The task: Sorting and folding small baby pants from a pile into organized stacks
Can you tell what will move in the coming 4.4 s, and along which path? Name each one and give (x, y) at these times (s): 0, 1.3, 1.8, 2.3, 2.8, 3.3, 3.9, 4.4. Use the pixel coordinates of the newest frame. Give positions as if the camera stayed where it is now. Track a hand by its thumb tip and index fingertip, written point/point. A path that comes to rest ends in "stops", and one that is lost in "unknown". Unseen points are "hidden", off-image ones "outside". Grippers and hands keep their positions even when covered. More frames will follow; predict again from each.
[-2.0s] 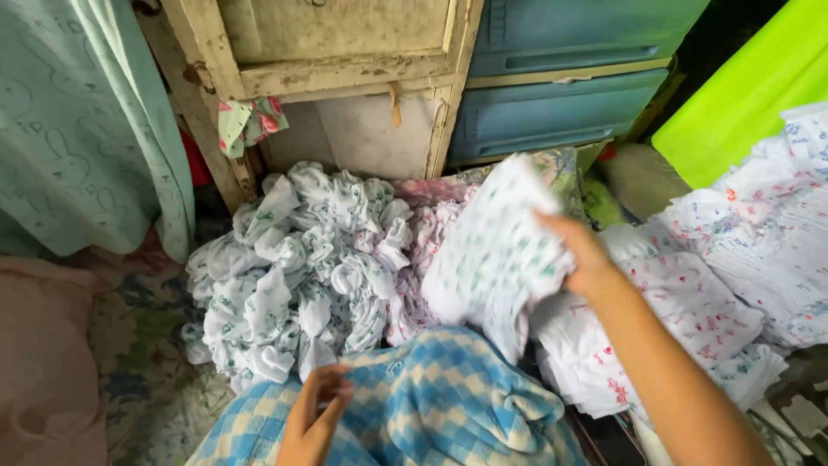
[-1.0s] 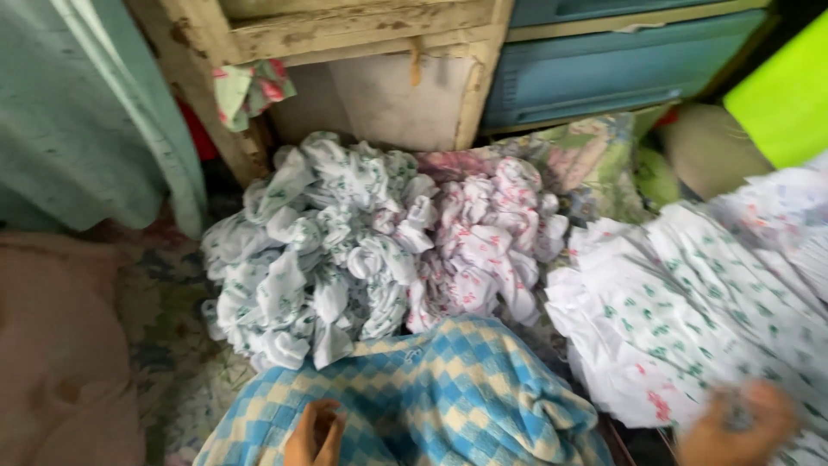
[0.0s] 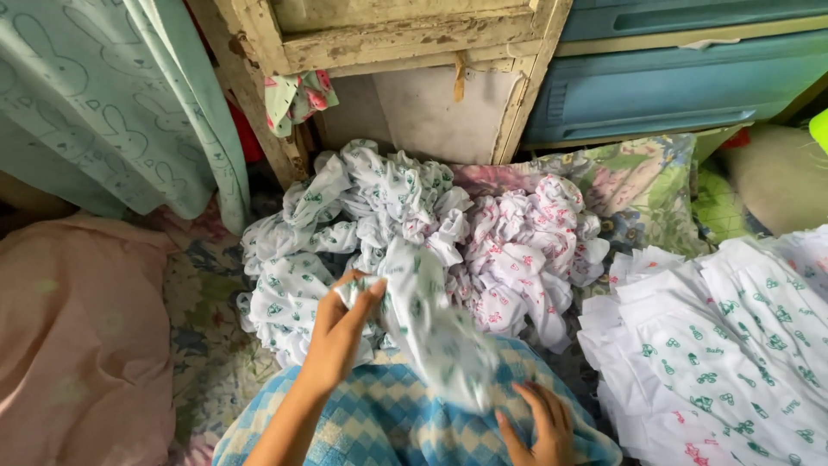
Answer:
green-print white baby pants: (427, 324) outside outside (535, 406) (480, 397) (450, 445) stops
green-print white baby pants: (291, 295) (291, 295) (291, 295) (291, 295) (291, 295) (315, 322) (374, 411) (378, 423)
left hand: (380, 286)/(373, 311) (437, 448)/(444, 427) outside (473, 286)/(494, 275) (446, 447)/(460, 439) (330, 356)/(335, 336) (374, 379)/(377, 357) (376, 408)/(376, 410)
right hand: (500, 409)/(512, 386) (595, 373)/(565, 371) outside (710, 299)/(703, 285) outside (569, 453)/(565, 446) (482, 456)/(472, 450) (512, 460)/(501, 449)

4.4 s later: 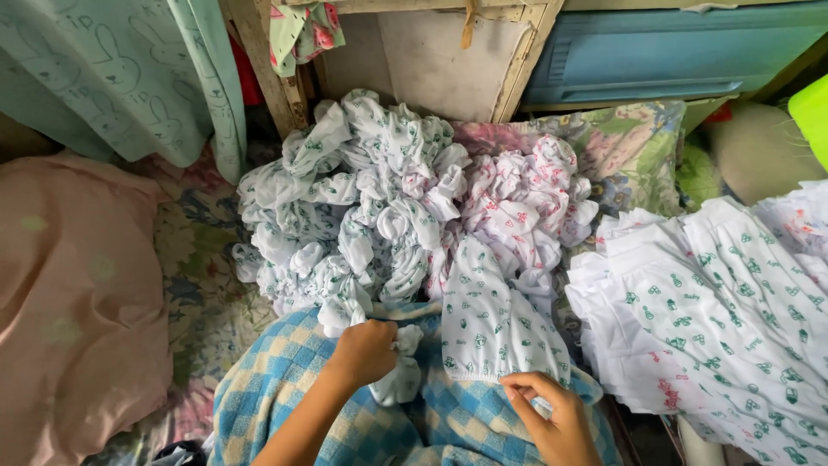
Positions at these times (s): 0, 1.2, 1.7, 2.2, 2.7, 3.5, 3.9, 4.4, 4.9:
green-print white baby pants: (386, 356) hidden (547, 290) (523, 252) (495, 286) (495, 286) (495, 286) (495, 286) hidden
green-print white baby pants: hidden hidden hidden hidden hidden (402, 301) (392, 338) (489, 382) (559, 312)
left hand: (378, 350)/(379, 351) (444, 404)/(441, 407) (484, 206)/(471, 198) (455, 311)/(480, 295) (396, 309)/(395, 281) (391, 300)/(396, 299) (373, 270)/(380, 243) (402, 368)/(382, 364) (503, 229)/(489, 220)
right hand: (510, 389)/(499, 382) (536, 429)/(545, 421) (714, 219)/(718, 210) (602, 344)/(598, 337) (561, 403)/(555, 392) (446, 372)/(439, 352) (439, 364)/(444, 351) (626, 361)/(614, 312) (700, 274)/(697, 249)

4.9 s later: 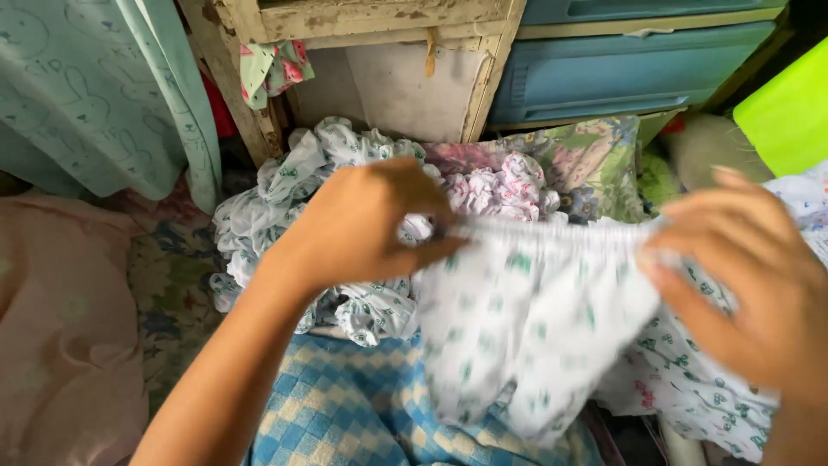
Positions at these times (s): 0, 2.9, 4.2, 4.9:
green-print white baby pants: (530, 317) (491, 330) stops
pink-print white baby pants: hidden (364, 411) (389, 329) (245, 357)
crumpled bunch of pink-print baby pants: hidden (409, 384) (399, 401) (399, 401)
left hand: (469, 242)/(457, 235) (382, 370)/(375, 327) (374, 354)/(364, 372) (239, 357)/(230, 362)
right hand: (651, 273)/(647, 250) (617, 451)/(646, 436) (602, 439)/(632, 418) (600, 444)/(627, 416)

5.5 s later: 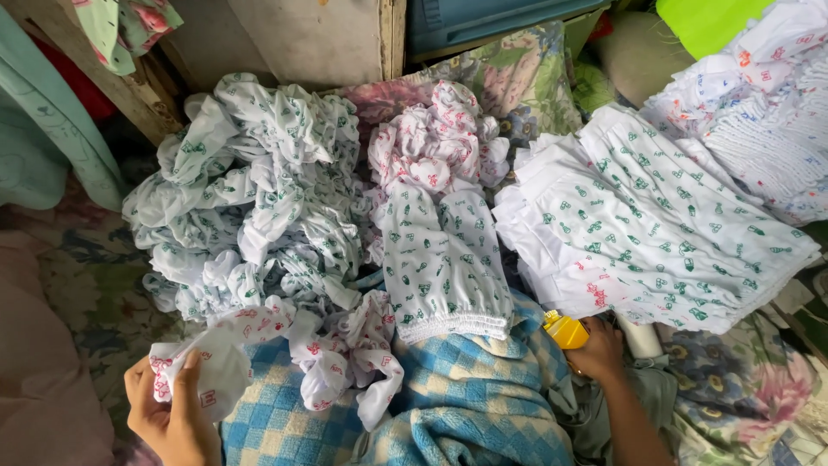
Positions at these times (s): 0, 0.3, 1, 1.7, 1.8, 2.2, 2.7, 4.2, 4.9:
pink-print white baby pants: (213, 356) (221, 355) (235, 357) (244, 352) (245, 351) (246, 351) (250, 349) (269, 346) (271, 344)
left hand: (192, 357)/(190, 358) (200, 356)/(196, 353) (218, 357)/(216, 352) (229, 353)/(226, 352) (233, 352)/(230, 351) (232, 355)/(229, 353) (239, 358)/(235, 359) (278, 355)/(276, 353) (279, 356)/(276, 350)
right hand: (557, 343)/(578, 321) (555, 340)/(571, 324) (579, 318)/(571, 332) (562, 337)/(586, 317) (564, 341)/(592, 316) (581, 378)/(589, 379) (560, 336)/(552, 316) (574, 359)/(566, 330) (573, 355)/(587, 331)

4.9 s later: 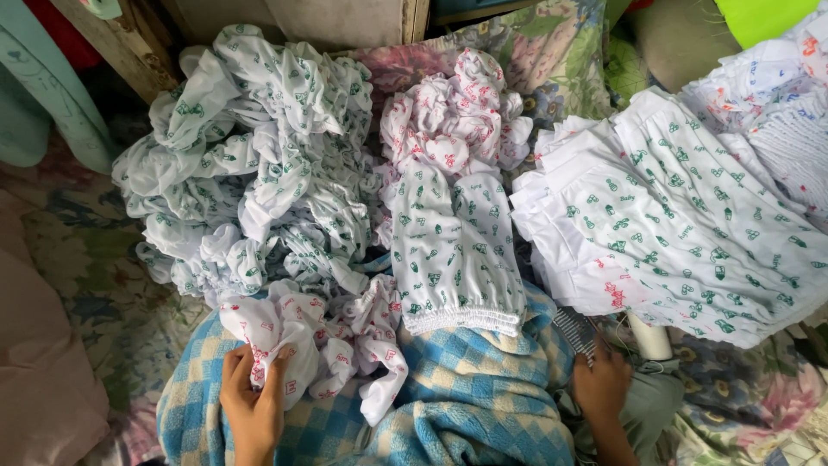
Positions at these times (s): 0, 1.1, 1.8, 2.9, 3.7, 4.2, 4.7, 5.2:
left hand: (283, 350)/(279, 341) (289, 351)/(286, 340) (291, 350)/(288, 345) (294, 349)/(293, 359) (298, 350)/(290, 363) (299, 351)/(295, 361) (300, 350)/(293, 371) (301, 350)/(295, 359)
right hand: (582, 355)/(599, 330) (568, 316)/(570, 317) (583, 323)/(581, 316) (576, 327)/(569, 305) (586, 343)/(577, 324) (584, 341)/(571, 316) (571, 348)/(598, 313) (568, 338)/(585, 305)

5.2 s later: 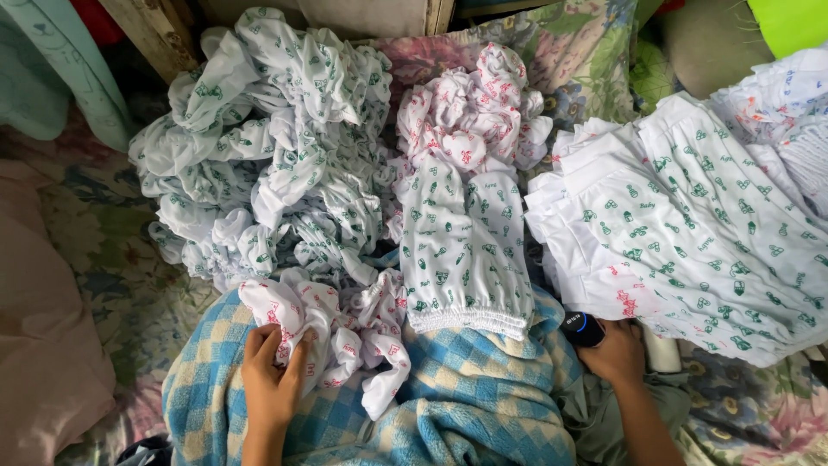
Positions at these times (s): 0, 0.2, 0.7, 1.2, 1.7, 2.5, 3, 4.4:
pink-print white baby pants: (292, 321) (293, 321) (311, 343) (304, 439) (292, 452) (299, 440) (418, 380) (458, 247)
left hand: (307, 337)/(300, 346) (306, 337)/(300, 345) (312, 352)/(304, 309) outside/(179, 408) outside (341, 329)/(336, 309) (131, 460)/(160, 429) (408, 321)/(422, 312)
right hand: (574, 343)/(594, 310) (577, 338)/(594, 314) (548, 343)/(547, 330) (483, 412)/(490, 367) (356, 369)/(330, 354) (399, 375)/(396, 334) (621, 271)/(621, 250) (532, 326)/(525, 298)

